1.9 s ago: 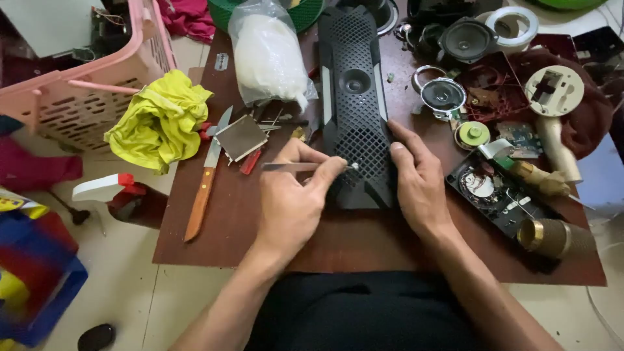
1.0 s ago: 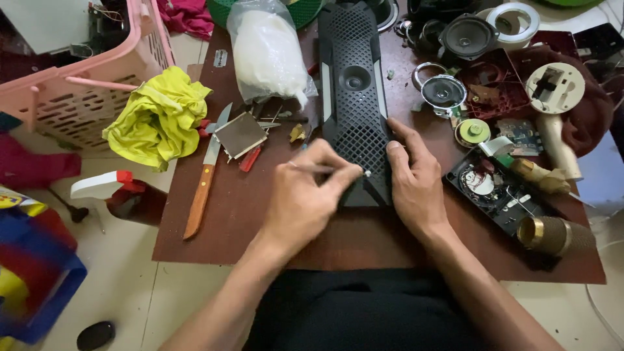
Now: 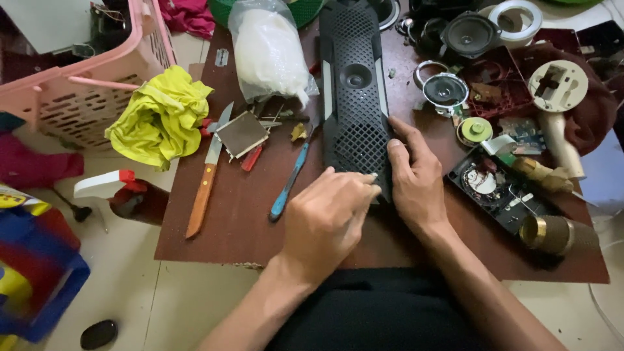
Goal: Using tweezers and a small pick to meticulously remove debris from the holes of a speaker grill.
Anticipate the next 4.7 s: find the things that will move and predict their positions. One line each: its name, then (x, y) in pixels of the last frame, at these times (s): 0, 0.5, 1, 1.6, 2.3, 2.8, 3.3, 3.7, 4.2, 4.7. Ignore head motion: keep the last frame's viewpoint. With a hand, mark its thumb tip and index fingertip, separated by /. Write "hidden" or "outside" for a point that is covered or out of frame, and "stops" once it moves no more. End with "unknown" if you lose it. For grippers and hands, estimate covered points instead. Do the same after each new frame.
metal tweezers: (359, 202) (351, 215) (311, 155) (324, 143) (323, 145) (322, 145) (321, 146) (338, 176) (338, 170) (317, 157)
left hand: (374, 189)/(378, 192) (373, 196)/(369, 201) (346, 147)/(334, 152) (356, 135)/(343, 137) (359, 139)/(343, 140) (359, 137)/(348, 138) (358, 138)/(351, 141) (369, 169)/(364, 171) (371, 172)/(366, 177) (344, 154)/(339, 157)
right hand: (393, 140)/(388, 114) (392, 141)/(386, 118) (395, 143)/(396, 112) (381, 151)/(382, 148) (378, 151)/(382, 147) (380, 146)/(379, 143) (379, 149)/(378, 144) (385, 129)/(399, 94) (384, 132)/(385, 111) (385, 131)/(387, 110)

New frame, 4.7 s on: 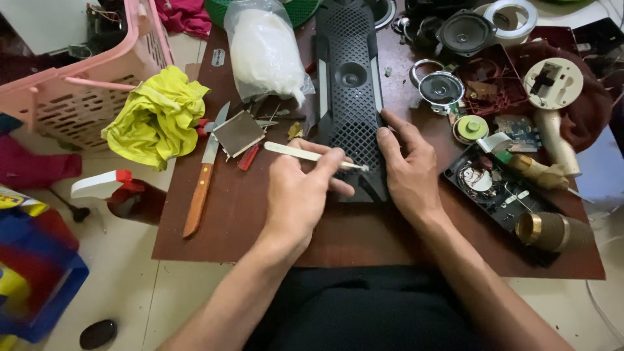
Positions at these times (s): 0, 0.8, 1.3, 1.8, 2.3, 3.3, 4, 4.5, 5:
metal tweezers: (313, 157) (342, 177) (339, 189) (353, 184) (320, 153) (319, 151) (306, 146) (308, 150) (292, 152)
left hand: (340, 154)/(335, 156) (370, 175)/(365, 178) (358, 171)/(362, 175) (367, 173)/(362, 182) (351, 154)/(345, 155) (349, 152)/(344, 150) (337, 148)/(329, 143) (340, 152)/(329, 148) (322, 146)/(319, 147)

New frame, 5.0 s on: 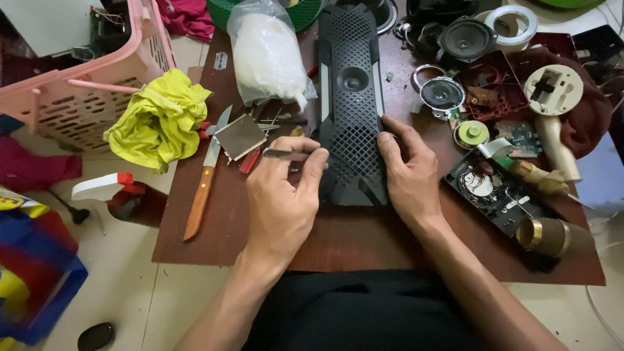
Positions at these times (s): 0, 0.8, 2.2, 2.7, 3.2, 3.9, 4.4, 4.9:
metal tweezers: (294, 156) (320, 161) (324, 157) (318, 157) (317, 149) (337, 153) (347, 153) (323, 152)
left hand: (325, 150)/(321, 151) (346, 151)/(343, 154) (341, 155)/(336, 155) (339, 156)/(334, 156) (343, 142)/(333, 150) (348, 144)/(343, 153) (354, 152)/(345, 160) (341, 149)/(336, 157)

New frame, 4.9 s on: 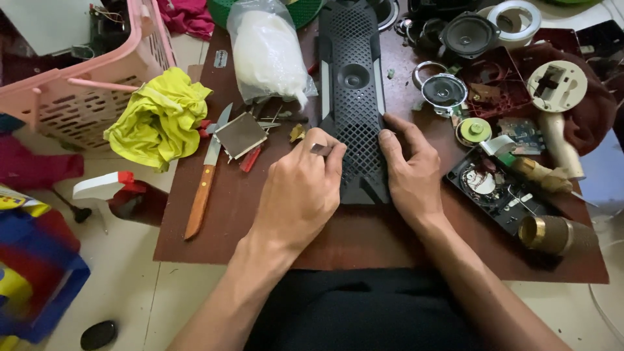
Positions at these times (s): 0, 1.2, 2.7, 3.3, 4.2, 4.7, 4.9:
metal tweezers: (323, 150) (341, 155) (305, 137) (320, 155) (310, 136) (331, 129) (340, 132)
left hand: (341, 147)/(336, 155) (357, 152)/(347, 154) (320, 136)/(325, 138) (342, 154)/(336, 152) (330, 134)/(330, 133) (343, 136)/(342, 131) (348, 138)/(348, 131)

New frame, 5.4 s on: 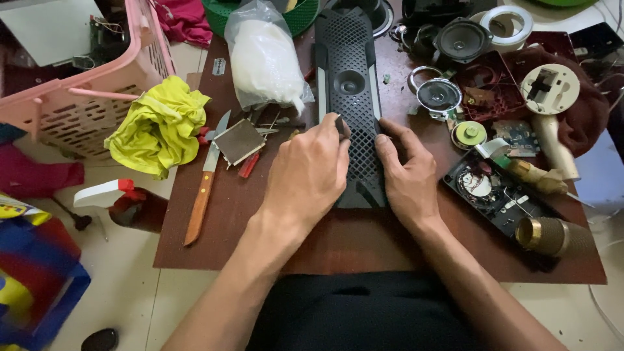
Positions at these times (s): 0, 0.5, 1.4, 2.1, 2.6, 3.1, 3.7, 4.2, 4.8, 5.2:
metal tweezers: (342, 131) (335, 130) (327, 125) (339, 147) (311, 135) (333, 136) (350, 142) (353, 139) (351, 140) (327, 124)
left hand: (345, 144)/(345, 139) (342, 142)/(340, 137) (335, 136)/(338, 131) (347, 155)/(351, 148) (329, 143)/(330, 140) (341, 147)/(342, 144) (354, 148)/(356, 146) (351, 148)/(350, 146) (348, 149)/(352, 144) (340, 134)/(340, 129)

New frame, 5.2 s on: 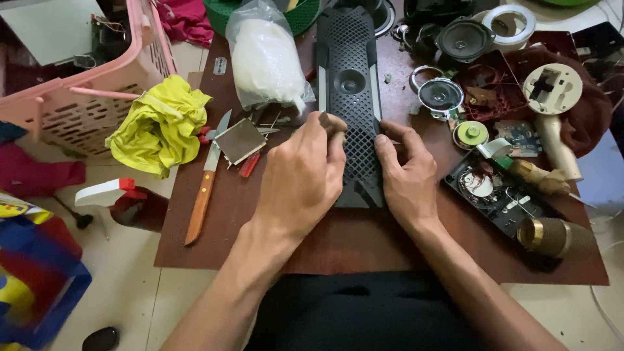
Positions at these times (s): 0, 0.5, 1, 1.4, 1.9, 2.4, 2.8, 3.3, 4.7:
metal tweezers: (328, 125) (319, 134) (321, 140) (329, 141) (353, 135) (332, 132) (316, 128) (316, 137) (291, 132)
left hand: (340, 134)/(341, 129) (334, 139)/(339, 137) (335, 142)/(340, 141) (341, 147)/(344, 143) (352, 151)/(347, 148) (340, 143)/(342, 139) (331, 138)/(332, 134) (333, 142)/(333, 138) (311, 142)/(312, 137)
right hand: (378, 136)/(382, 119) (379, 136)/(381, 121) (379, 136)/(381, 121) (380, 137)/(382, 121) (378, 136)/(381, 121) (378, 137)/(380, 121) (378, 136)/(380, 121) (379, 137)/(381, 122) (345, 164)/(349, 157)

